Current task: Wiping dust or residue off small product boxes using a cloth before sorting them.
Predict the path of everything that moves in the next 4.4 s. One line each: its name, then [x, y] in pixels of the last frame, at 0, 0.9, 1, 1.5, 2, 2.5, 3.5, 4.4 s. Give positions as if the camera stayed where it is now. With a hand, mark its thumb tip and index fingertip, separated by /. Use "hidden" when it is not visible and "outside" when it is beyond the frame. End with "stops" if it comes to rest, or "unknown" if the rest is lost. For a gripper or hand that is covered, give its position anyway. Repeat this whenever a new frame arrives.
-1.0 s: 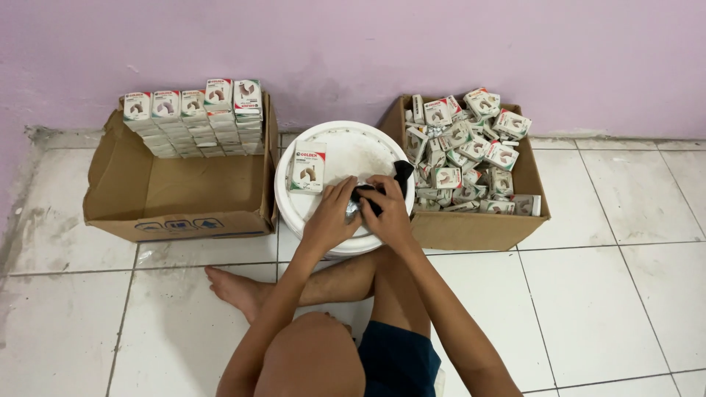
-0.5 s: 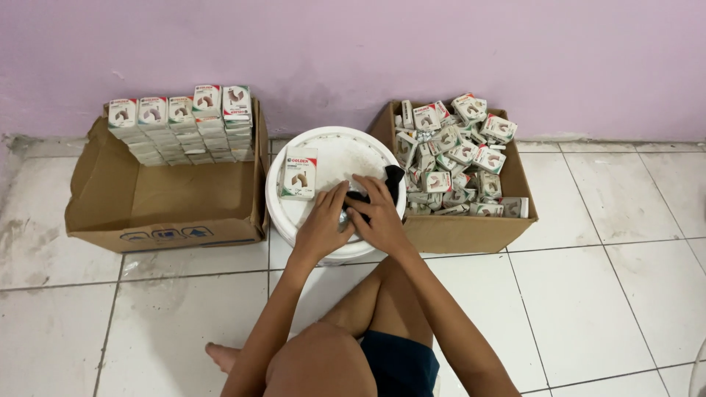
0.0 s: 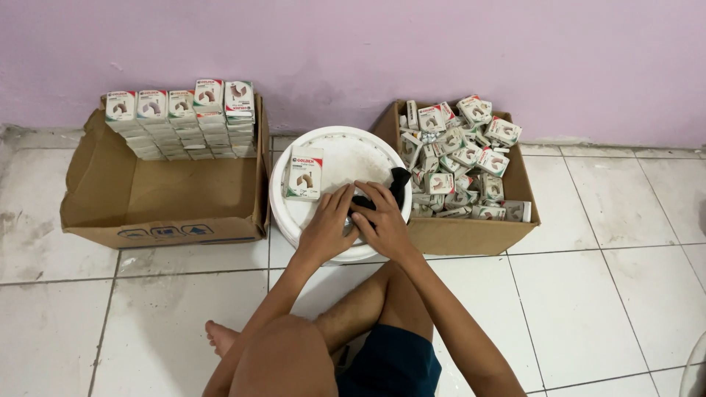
right hand: [351, 212]/[349, 207] [351, 213]/[352, 201] [354, 206]/[357, 190] [351, 209]/[358, 191] [349, 222]/[345, 222] [353, 213]/[346, 199] [352, 215]/[352, 217] [351, 222]/[356, 233]

